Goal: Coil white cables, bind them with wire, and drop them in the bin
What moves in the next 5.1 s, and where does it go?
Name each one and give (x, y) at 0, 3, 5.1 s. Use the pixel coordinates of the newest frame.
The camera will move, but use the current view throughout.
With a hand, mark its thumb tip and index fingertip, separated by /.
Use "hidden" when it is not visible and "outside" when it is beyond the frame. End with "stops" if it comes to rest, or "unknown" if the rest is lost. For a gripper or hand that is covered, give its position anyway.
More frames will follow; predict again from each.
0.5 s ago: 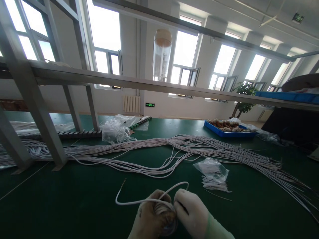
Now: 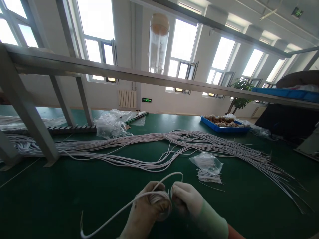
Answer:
left hand: (169, 199)/(166, 192) (159, 172)/(159, 170) unknown
right hand: (172, 191)/(172, 197) (310, 235)/(302, 229) unknown

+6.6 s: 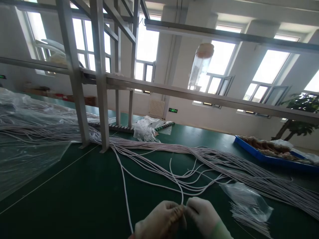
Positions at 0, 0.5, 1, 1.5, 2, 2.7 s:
white cable: (182, 207) (180, 205) (168, 206) (173, 207) (158, 191) (159, 191)
left hand: (182, 206)/(182, 214) (186, 230)/(184, 221) (166, 185)/(174, 190) unknown
right hand: (185, 209)/(186, 216) (191, 188)/(190, 197) (174, 220)/(174, 229) (179, 197)/(177, 205) (170, 209)/(175, 223) (165, 210)/(169, 224)

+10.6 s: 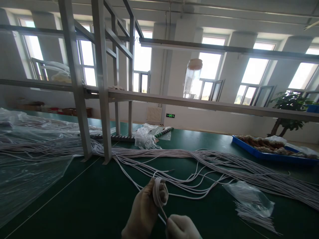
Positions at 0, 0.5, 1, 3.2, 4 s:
white cable: (160, 193) (168, 203) (164, 194) (161, 193) (170, 198)
left hand: (163, 197)/(161, 183) (173, 190)/(175, 197) unknown
right hand: (163, 217)/(166, 233) (179, 183)/(184, 185) (163, 212)/(161, 221) (161, 211)/(158, 210) (179, 198)/(178, 196)

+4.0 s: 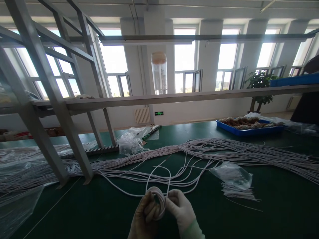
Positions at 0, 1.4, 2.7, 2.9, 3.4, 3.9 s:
white cable: (156, 202) (159, 212) (159, 215) (161, 214) (162, 216) (165, 221)
thin white wire tie: (245, 206) (245, 206) (245, 206) (245, 206) (241, 207) (196, 213)
left hand: (159, 207)/(156, 195) (165, 208)/(162, 200) (157, 212)/(157, 196) (158, 219)/(157, 195) (164, 225)/(161, 195) (172, 235)/(162, 199)
right hand: (165, 199)/(165, 197) (164, 217)/(162, 213) (167, 206)/(164, 205) (210, 201)/(204, 198) (253, 214)/(246, 211) (209, 224)/(200, 215)

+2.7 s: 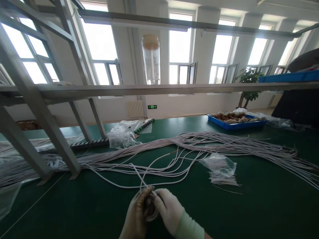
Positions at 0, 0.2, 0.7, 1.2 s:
white cable: (150, 204) (152, 203) (153, 205) (155, 209)
thin white wire tie: (228, 191) (228, 191) (225, 192) (185, 200)
left hand: (148, 202)/(148, 187) (149, 207)/(148, 186) (155, 213)/(152, 185) (162, 222)/(153, 189)
right hand: (158, 196)/(155, 194) (198, 189)/(192, 186) (234, 197)/(228, 195) (196, 208)/(188, 201)

